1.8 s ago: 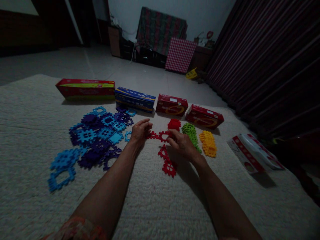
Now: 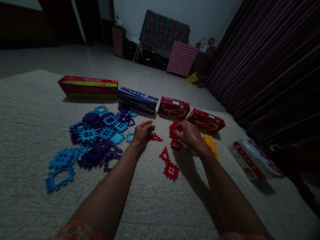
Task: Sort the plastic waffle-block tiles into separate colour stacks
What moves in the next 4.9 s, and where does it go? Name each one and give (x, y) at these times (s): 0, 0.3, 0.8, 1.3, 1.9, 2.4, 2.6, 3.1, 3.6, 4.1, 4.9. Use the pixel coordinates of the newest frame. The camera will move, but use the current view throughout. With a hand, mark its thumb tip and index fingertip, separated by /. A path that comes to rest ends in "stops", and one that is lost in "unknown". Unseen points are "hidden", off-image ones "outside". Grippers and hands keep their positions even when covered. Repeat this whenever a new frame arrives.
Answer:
red square tile with round hole: (176, 144) (174, 144) (176, 145) (173, 149) (173, 149) (173, 149) (173, 149) (173, 148) (173, 145) (176, 144) (176, 137)
right hand: (176, 131)/(175, 129) (178, 149)/(174, 147) (180, 145)/(176, 146) (172, 135)/(171, 127) (171, 133)/(171, 129) (173, 134)/(171, 129) (176, 135)/(174, 132) (176, 153)/(173, 151) (178, 142)/(174, 145) (179, 141)/(176, 141) (182, 133)/(179, 132)

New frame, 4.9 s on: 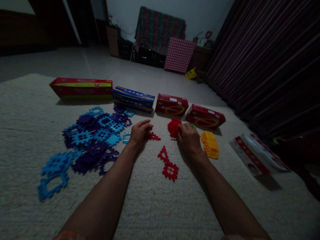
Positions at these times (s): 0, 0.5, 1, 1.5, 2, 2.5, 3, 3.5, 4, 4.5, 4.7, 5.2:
red square window tile: (170, 171) (170, 171) (170, 171) (170, 170) (175, 154) (175, 155) (176, 144) (175, 136) (175, 136) hidden hidden hidden
red triangle tile: (163, 155) (163, 155) (163, 155) (163, 155) (163, 155) (163, 155) (163, 155) (163, 155) (160, 156) (161, 154) (160, 153) (161, 148)
right hand: (180, 131)/(178, 130) (181, 132)/(178, 130) (169, 152)/(168, 152) (171, 180)/(166, 164) (177, 154)/(173, 155) (175, 160)/(172, 150) (176, 149)/(171, 135) (176, 139)/(172, 129) (162, 163)/(158, 154) (158, 162)/(156, 150) (163, 157)/(156, 152) (164, 148)/(160, 146)

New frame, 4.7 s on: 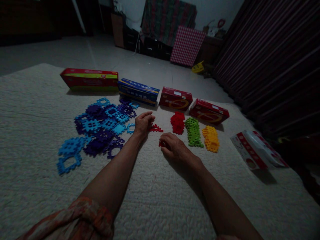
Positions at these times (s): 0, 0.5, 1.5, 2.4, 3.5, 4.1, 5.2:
red triangle tile: (162, 143) (164, 139) (177, 131) (179, 131) hidden hidden hidden
red triangle tile: (157, 129) (157, 129) (157, 129) (152, 129) (159, 149) (176, 131) (175, 132)
right hand: (164, 147)/(159, 142) (167, 139)/(163, 137) (182, 131)/(178, 130) (156, 130)/(153, 126) (164, 150)/(154, 147) (180, 134)/(175, 130) (177, 135)/(174, 129)

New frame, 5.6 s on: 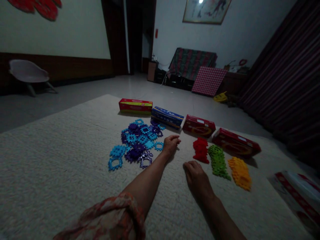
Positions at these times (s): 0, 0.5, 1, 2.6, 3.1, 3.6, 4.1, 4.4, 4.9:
heap of blue and purple tiles: (140, 141) (140, 141) (141, 135) (146, 145) stops
left hand: (179, 141)/(180, 136) (163, 128)/(166, 127) (162, 124)/(155, 122) (146, 126)/(147, 120) (158, 131)/(162, 126) (138, 134)/(141, 125) (141, 128)/(143, 123) (154, 134)/(157, 128) (131, 129)/(129, 126)
right hand: (187, 167)/(184, 167) (183, 158)/(179, 156) (183, 158)/(178, 157) (182, 158)/(178, 157) (182, 158)/(178, 156) (182, 158)/(178, 156) (182, 158)/(178, 156) (182, 158)/(179, 156) (172, 159)/(169, 156)

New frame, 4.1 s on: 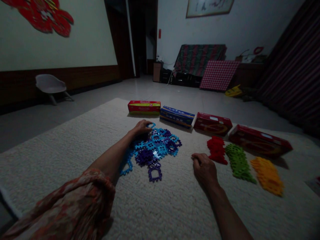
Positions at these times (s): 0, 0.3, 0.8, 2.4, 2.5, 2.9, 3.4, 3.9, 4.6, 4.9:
light blue tile with large round hole: (126, 167) (126, 167) (126, 167) (126, 167) (126, 167) (130, 165) (132, 164) (133, 172) (128, 179) (128, 179)
left hand: (151, 129)/(152, 124) (164, 134)/(166, 128) (140, 130)/(139, 127) (142, 138)/(143, 132) unknown
right hand: (196, 159)/(192, 157) (196, 159)/(192, 157) (185, 160)/(181, 157) (157, 168)/(157, 158) (152, 171)/(152, 159) (144, 172)/(149, 154) (143, 174)/(147, 157) (131, 187)/(141, 159) stops

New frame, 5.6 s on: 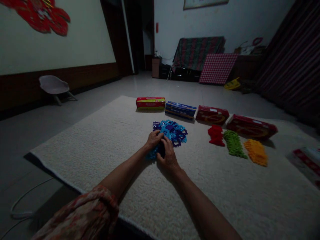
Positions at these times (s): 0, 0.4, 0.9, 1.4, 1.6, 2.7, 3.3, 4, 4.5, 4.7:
left hand: (164, 134)/(162, 137) (172, 122)/(173, 126) (164, 124)/(168, 123) (160, 146)/(165, 144) (161, 149)/(167, 146) (184, 134)/(189, 133) (190, 143)/(190, 142) (180, 130)/(184, 129) (162, 122)/(162, 122) (162, 121)/(163, 121)
right hand: (159, 153)/(161, 139) (171, 138)/(171, 126) (171, 147)/(167, 140) (163, 160)/(160, 150) (165, 160)/(161, 153) (198, 142)/(193, 136) (202, 143)/(198, 140) (205, 140)/(200, 135) (195, 142)/(191, 137) (194, 139)/(191, 134)

